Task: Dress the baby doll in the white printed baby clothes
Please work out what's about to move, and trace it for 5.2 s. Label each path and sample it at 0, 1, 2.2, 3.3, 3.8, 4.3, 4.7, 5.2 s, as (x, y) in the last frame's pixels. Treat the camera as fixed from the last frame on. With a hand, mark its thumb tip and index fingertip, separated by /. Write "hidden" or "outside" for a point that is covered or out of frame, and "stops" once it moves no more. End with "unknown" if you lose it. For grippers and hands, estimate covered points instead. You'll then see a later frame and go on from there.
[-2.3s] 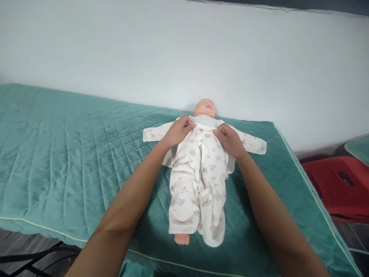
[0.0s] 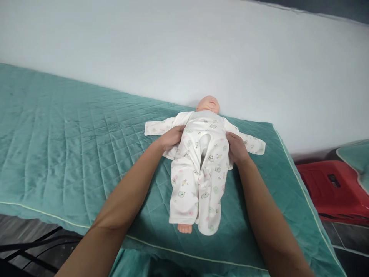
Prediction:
white printed baby pants: (200, 169) (202, 171) (199, 173) (198, 176) (199, 174) (198, 174) stops
left hand: (187, 139)/(194, 136) (193, 140)/(196, 137) (196, 132)/(198, 129) unknown
right hand: (222, 134)/(218, 135) (220, 140)/(218, 136) (217, 141)/(213, 140) (215, 140)/(214, 142) (221, 140)/(218, 140) (226, 131)/(226, 132) (211, 127)/(213, 126) (210, 121)/(215, 126)

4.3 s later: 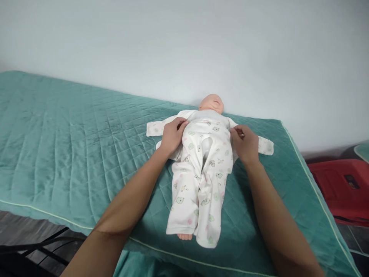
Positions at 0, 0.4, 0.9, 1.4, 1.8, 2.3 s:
white printed baby pants: (202, 175) (200, 179) (200, 175) (202, 166) (201, 163) (203, 170)
left hand: (189, 122)/(191, 124) (202, 128)/(201, 123) (201, 118)/(193, 121) (199, 114)/(201, 113) (188, 130)/(192, 124) (176, 221)/(180, 207)
right hand: (231, 130)/(230, 131) (215, 127)/(217, 125) (213, 120)/(219, 125) (219, 117)/(220, 117) (227, 137)/(223, 127) (217, 226)/(215, 215)

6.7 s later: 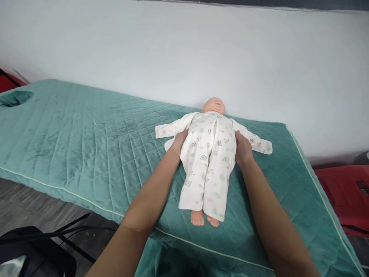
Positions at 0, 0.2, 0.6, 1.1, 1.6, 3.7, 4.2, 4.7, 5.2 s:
white printed baby pants: (208, 162) (208, 162) (213, 183) (225, 193) (224, 202) (217, 167) (217, 166) (211, 168) (209, 175)
left hand: (193, 131)/(199, 129) (193, 126)/(201, 127) (192, 174)/(193, 161) (189, 210)/(192, 207) (179, 224)/(181, 222) unknown
right hand: (236, 130)/(227, 130) (237, 130)/(226, 130) (227, 169)/(229, 152) (203, 211)/(200, 204) (224, 213)/(217, 212) (222, 171)/(216, 162) (223, 168)/(218, 167) (226, 172)/(222, 171) (236, 175)/(233, 180)

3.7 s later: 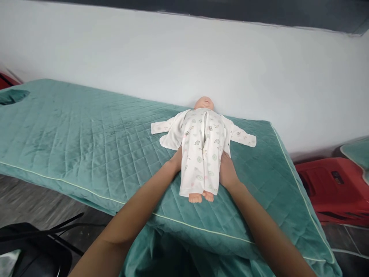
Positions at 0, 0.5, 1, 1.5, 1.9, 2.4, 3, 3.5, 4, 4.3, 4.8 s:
white printed baby pants: (202, 152) (202, 151) (198, 154) (195, 158) stops
white printed baby shirt: (202, 130) (202, 130) (202, 130) (201, 134) (201, 135) (201, 136) (201, 137) (201, 137) (198, 135) (199, 138) (201, 142)
right hand: (210, 161)/(205, 154) (211, 159)/(208, 159) (215, 163)/(211, 163) (223, 165)/(220, 169) (223, 167)/(219, 170) (223, 166)/(219, 167) (231, 158)/(234, 159) (237, 156)/(238, 155) (206, 153)/(204, 151) (207, 154)/(207, 153) (205, 116)/(212, 119)

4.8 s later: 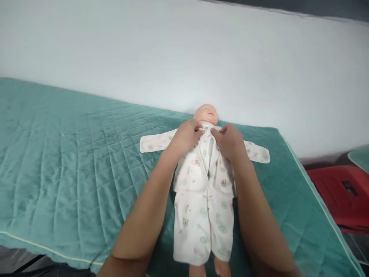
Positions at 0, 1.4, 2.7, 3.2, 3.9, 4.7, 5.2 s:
left hand: (203, 130)/(203, 130) (205, 127)/(210, 127) (202, 134)/(210, 129) (204, 139)/(208, 139) (214, 143)/(212, 144) (209, 145)/(208, 145) (209, 143)/(208, 139)
right hand: (212, 129)/(220, 132) (207, 132)/(211, 129) (210, 144)/(209, 133) (213, 149)/(216, 148) (216, 145)/(215, 146) (207, 152)/(210, 144) (207, 154)/(209, 143)

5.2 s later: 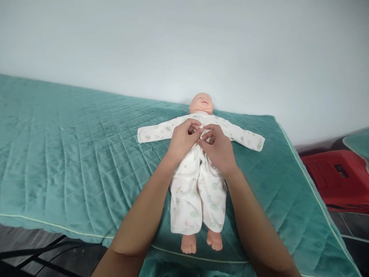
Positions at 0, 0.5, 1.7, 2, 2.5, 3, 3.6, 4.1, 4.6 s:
left hand: (203, 130)/(202, 127) (197, 132)/(199, 124) (197, 133)/(204, 130) (201, 140)/(201, 144) (202, 150)/(198, 152) (207, 151)/(204, 152) (206, 148)/(202, 148) stops
right hand: (201, 141)/(203, 130) (200, 140)/(200, 131) (203, 150)/(211, 155) (207, 151)/(212, 157) (206, 151)/(212, 157) (207, 150)/(211, 153) (205, 143)/(207, 152) (208, 139)/(208, 147) (206, 138)/(207, 147)

